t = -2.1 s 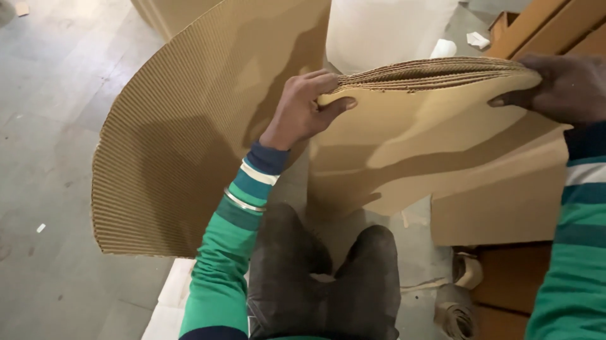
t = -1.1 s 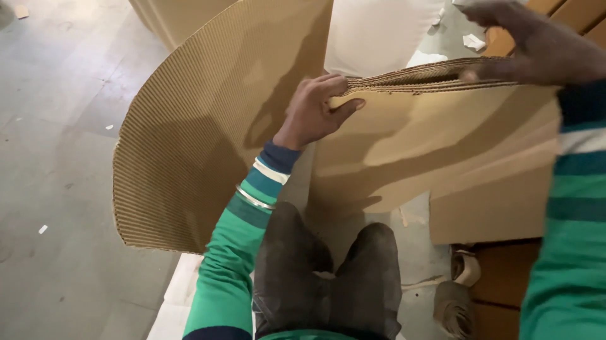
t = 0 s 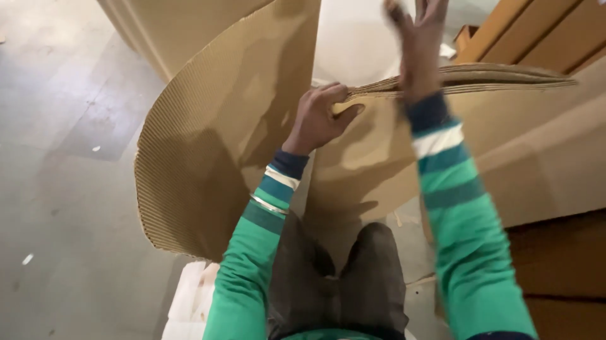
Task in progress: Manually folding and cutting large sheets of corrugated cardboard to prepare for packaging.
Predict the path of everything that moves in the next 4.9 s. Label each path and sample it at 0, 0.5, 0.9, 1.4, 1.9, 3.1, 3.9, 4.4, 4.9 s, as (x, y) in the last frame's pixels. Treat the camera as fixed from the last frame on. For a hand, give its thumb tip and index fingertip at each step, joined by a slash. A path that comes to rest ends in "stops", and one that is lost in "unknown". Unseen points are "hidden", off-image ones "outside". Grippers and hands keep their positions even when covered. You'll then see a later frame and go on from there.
folded corrugated cardboard sheet: (398, 137) (404, 127) (426, 125) (433, 125) (405, 117) (359, 78) (356, 84) stops
long knife with pale handle: (393, 9) (427, 141) (446, 212) (505, 123) (429, 32) outside (296, 37) (287, 41) (292, 41)
left hand: (363, 108)/(346, 101) (375, 87)/(358, 79) (381, 87)/(359, 81) (381, 88)/(352, 87) (378, 92)/(350, 90) (400, 98)/(406, 59) (439, 154)/(435, 109) (407, 156)/(432, 102) (408, 156)/(419, 122)

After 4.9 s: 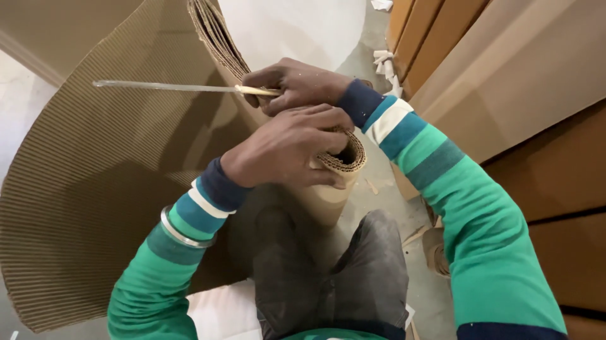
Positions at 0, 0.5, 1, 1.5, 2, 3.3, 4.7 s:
folded corrugated cardboard sheet: (265, 118) (262, 128) (263, 130) (265, 128) (260, 125) (272, 126) (277, 122)
long knife with pale handle: (189, 88) (188, 84) (424, 62) (377, 104) (394, 99) (478, 176) (439, 179)
left hand: (341, 186)/(342, 148) (345, 155)/(334, 145) (350, 137)/(342, 141) (356, 140)/(350, 132) (353, 125)/(346, 126) (356, 115)/(349, 121) (364, 108)/(347, 123)
right hand: (266, 111)/(241, 83) (265, 109)/(249, 95) (368, 127)/(372, 118) (346, 167)/(357, 146) (350, 161)/(361, 150) (536, 215)/(520, 180) (497, 216)/(474, 184)

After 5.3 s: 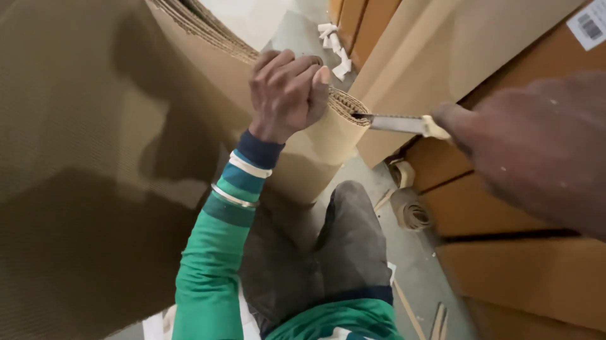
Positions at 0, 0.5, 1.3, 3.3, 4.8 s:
folded corrugated cardboard sheet: (241, 94) (244, 107) (254, 109) stops
long knife with pale handle: (402, 124) (391, 134) (391, 143) (442, 136) (386, 147)
right hand: (471, 145)/(453, 129) (451, 156)/(430, 136) (440, 166)/(421, 147) (543, 167)/(528, 140) (448, 166)/(424, 146)

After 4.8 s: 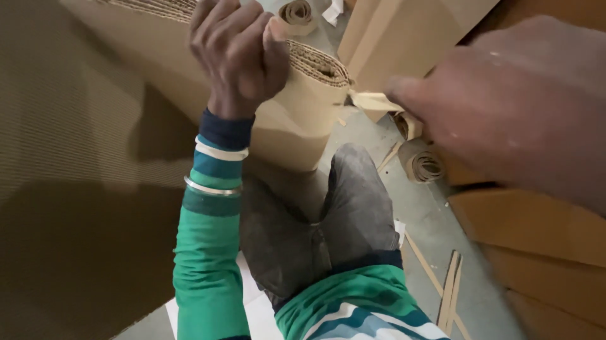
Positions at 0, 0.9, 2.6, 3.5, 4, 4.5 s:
folded corrugated cardboard sheet: (204, 76) (202, 79) (254, 101) (253, 102) (252, 103) (246, 103)
long knife with pale handle: (365, 100) (356, 101) (324, 116) (325, 128) (330, 133) (327, 138)
left hand: (270, 19)/(268, 36) (264, 16)/(256, 43) (214, 25)/(208, 31) unknown
right hand: (438, 113)/(410, 91) (412, 133)/(392, 110) (361, 138)/(357, 121) (353, 145)/(350, 134) (357, 153)/(358, 145) (355, 154)/(354, 148)

